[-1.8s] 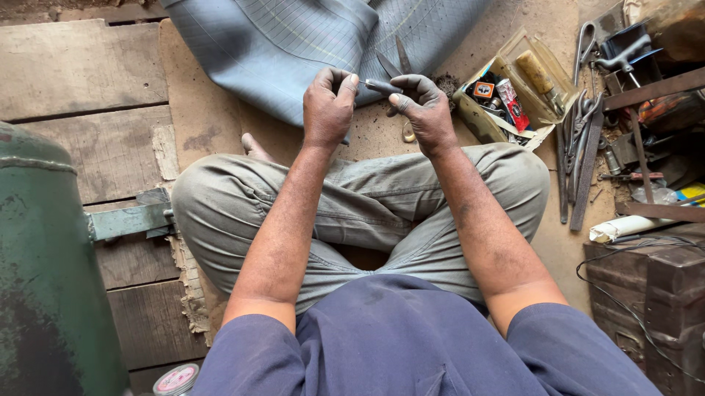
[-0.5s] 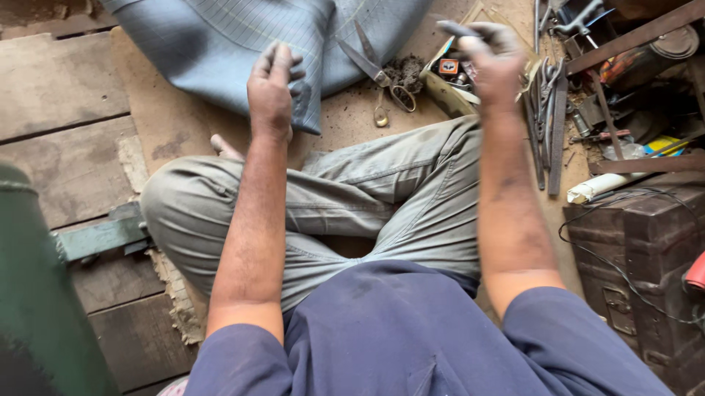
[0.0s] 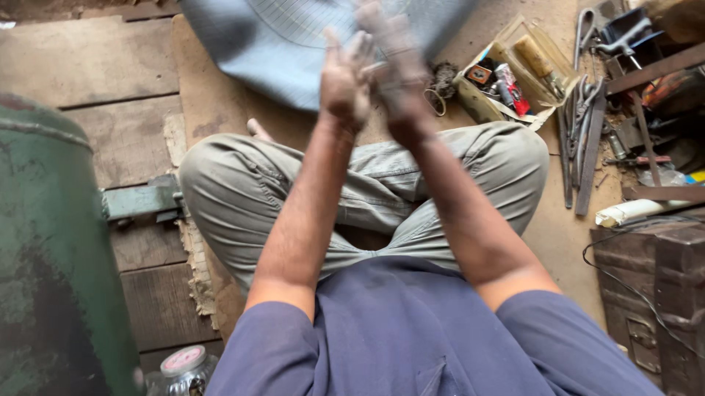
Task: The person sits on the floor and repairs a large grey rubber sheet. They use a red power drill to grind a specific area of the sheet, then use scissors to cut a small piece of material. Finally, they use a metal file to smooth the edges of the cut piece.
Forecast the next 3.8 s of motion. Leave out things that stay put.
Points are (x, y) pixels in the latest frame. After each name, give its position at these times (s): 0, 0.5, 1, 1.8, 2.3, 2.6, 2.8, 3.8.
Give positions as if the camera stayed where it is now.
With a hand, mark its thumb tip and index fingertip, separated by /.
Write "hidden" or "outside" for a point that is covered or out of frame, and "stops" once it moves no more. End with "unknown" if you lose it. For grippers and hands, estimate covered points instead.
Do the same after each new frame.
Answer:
grey rubber inner tube: (308, 44) (308, 44) (305, 52) (321, 40) (320, 66) (318, 66) (317, 63) (308, 47)
red power drill: outside outside outside outside outside outside outside (626, 245)
large metal scissors: (430, 93) (430, 93) (374, 33) hidden hidden hidden hidden hidden
left hand: (322, 32)/(364, 25) (295, 16)/(307, 19) (265, 34)/(238, 44) (303, 97)/(313, 101) (315, 102)/(321, 102) (304, 93)/(317, 94) (311, 94)/(315, 94) (306, 102)/(297, 99)
right hand: (410, 60)/(400, 36) (413, 64)/(423, 54) (398, 67)/(415, 52) (547, 156)/(558, 156) (514, 121)/(526, 121) (530, 155)/(542, 155) (575, 183)/(587, 185) (641, 221)/(602, 203)

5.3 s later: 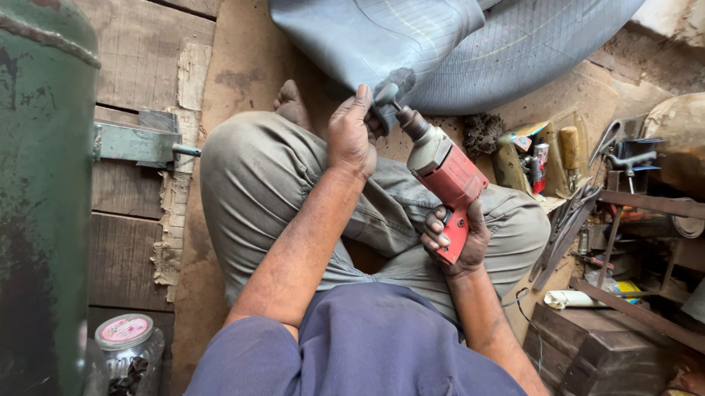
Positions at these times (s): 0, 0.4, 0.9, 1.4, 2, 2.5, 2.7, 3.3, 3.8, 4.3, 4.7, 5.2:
grey rubber inner tube: (430, 44) (437, 45) (438, 46) (434, 47) (431, 49) (432, 53) stops
red power drill: (446, 173) (447, 170) (448, 173) (448, 174) (454, 177) (457, 177) (456, 178) (452, 181) (461, 172) (453, 179) (461, 172) (462, 168)
left hand: (363, 86)/(385, 91) (365, 86)/(387, 89) (360, 85)/(384, 90) (359, 78)/(379, 82) (354, 80)/(378, 79) (351, 82)/(375, 77) (353, 81)/(376, 78) (352, 80)/(376, 77) (347, 81)/(370, 77) (350, 82)/(374, 80) (355, 76)/(380, 79) (355, 78)/(384, 78)
right hand: (484, 205)/(444, 216) (482, 202)/(444, 216) (483, 203)/(448, 219) (481, 204)/(444, 214) (488, 208)/(449, 221) (490, 207)/(454, 221) (489, 208)/(452, 221) (486, 209)/(448, 221) (493, 205)/(456, 216) (490, 206)/(453, 221) (496, 202)/(458, 216) (496, 201)/(458, 212)

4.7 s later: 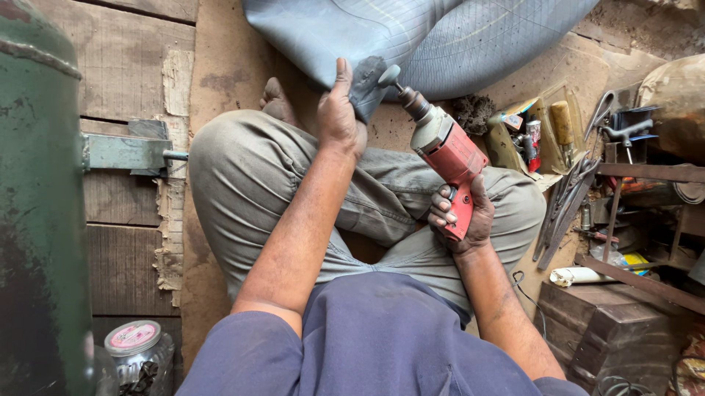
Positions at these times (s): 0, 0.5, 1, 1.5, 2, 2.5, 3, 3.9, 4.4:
grey rubber inner tube: (404, 38) (407, 38) (411, 36) (410, 33) (409, 31) (412, 32) (409, 31) (410, 32) (417, 24)
red power drill: (448, 152) (450, 148) (447, 144) stops
left hand: (335, 62)/(360, 64) (334, 64)/(363, 63) (338, 64)/(371, 64) stops
right hand: (485, 177)/(448, 194) (485, 176)/(448, 190) (482, 171)/(445, 186) (481, 169)/(443, 184) stops

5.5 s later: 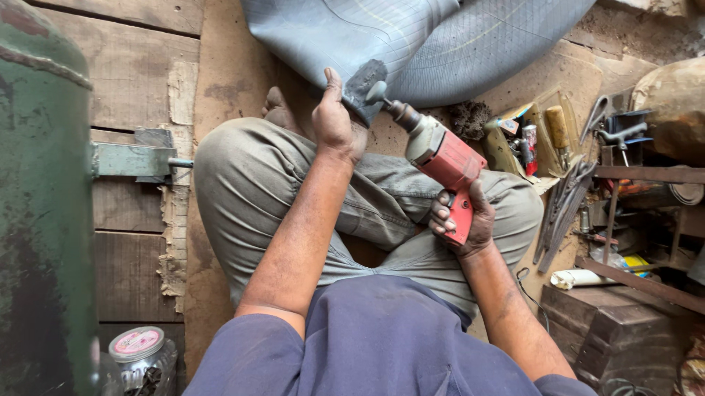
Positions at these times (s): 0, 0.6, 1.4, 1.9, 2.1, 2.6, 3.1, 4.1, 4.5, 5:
grey rubber inner tube: (402, 42) (403, 41) (402, 44) (402, 44) (402, 44) (403, 45) (399, 44) (390, 24) (391, 28) (391, 37)
red power drill: (445, 158) (448, 155) (450, 152) (447, 155) (451, 154) (447, 159) (444, 160) (472, 133) (467, 132) (464, 130)
left hand: (326, 68)/(362, 65) (328, 69)/(365, 67) (327, 69)/(364, 67) (329, 68)/(365, 67) (327, 70)/(363, 69) (332, 70)/(364, 71) (330, 71)/(365, 71) (320, 71)/(350, 62) (320, 67)/(348, 63) (325, 71)/(347, 73)
right hand: (483, 182)/(447, 199) (482, 181)/(445, 197) (486, 180)/(449, 194) (483, 180)/(449, 198) (484, 180)/(448, 195) (481, 183)/(446, 200) (481, 183)/(446, 198) (509, 164)/(467, 179) (502, 165)/(460, 178) (500, 164)/(457, 176)

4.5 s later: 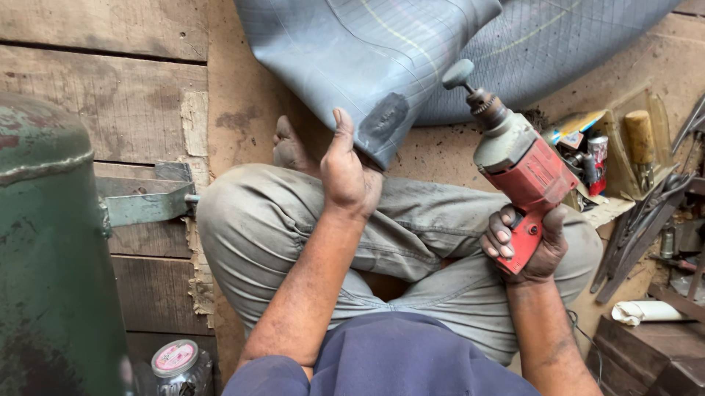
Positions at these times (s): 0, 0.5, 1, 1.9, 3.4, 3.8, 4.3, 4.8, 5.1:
grey rubber inner tube: (424, 55) (427, 61) (432, 57) (439, 71) (447, 70) stops
red power drill: (524, 168) (520, 170) (517, 171) (536, 204) (487, 199) (488, 196) (490, 199) (492, 197) (483, 199)
left hand: (334, 111)/(371, 96) (343, 110)/(373, 102) (348, 108)/(375, 99) (345, 118)/(386, 107) (352, 116)/(396, 103) stops
right hand: (569, 215)/(510, 225) (566, 218)/(506, 225) (561, 216)/(503, 224) (573, 253)/(514, 241) (526, 237)/(475, 242) (528, 232)/(476, 239) (530, 238)/(480, 243) (529, 237)/(480, 242) (520, 234)/(473, 239)

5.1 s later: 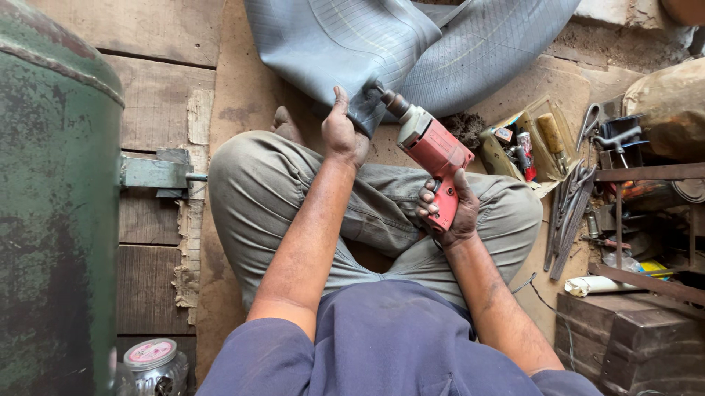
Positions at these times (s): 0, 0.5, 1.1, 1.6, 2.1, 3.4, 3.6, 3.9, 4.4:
grey rubber inner tube: (397, 49) (395, 50) (395, 51) (392, 53) (379, 49) (378, 67) (388, 57) stops
red power drill: (435, 147) (432, 147) (432, 149) (459, 142) (452, 143) (447, 162) (434, 169) stops
left hand: (334, 86)/(367, 80) (334, 87)/(365, 84) (332, 85)/(365, 83) (328, 85)/(360, 80) (326, 90)/(354, 86) (319, 96)/(350, 91) (318, 90)/(348, 86) (320, 89)/(350, 86) (320, 88)/(355, 85)
right hand: (466, 170)/(433, 182) (463, 173)/(431, 188) (464, 174)/(432, 187) (490, 171)/(453, 180) (491, 171)/(451, 182) (478, 192)/(442, 197) (468, 192)/(434, 194) (466, 189)/(434, 193) (468, 194)/(438, 199)

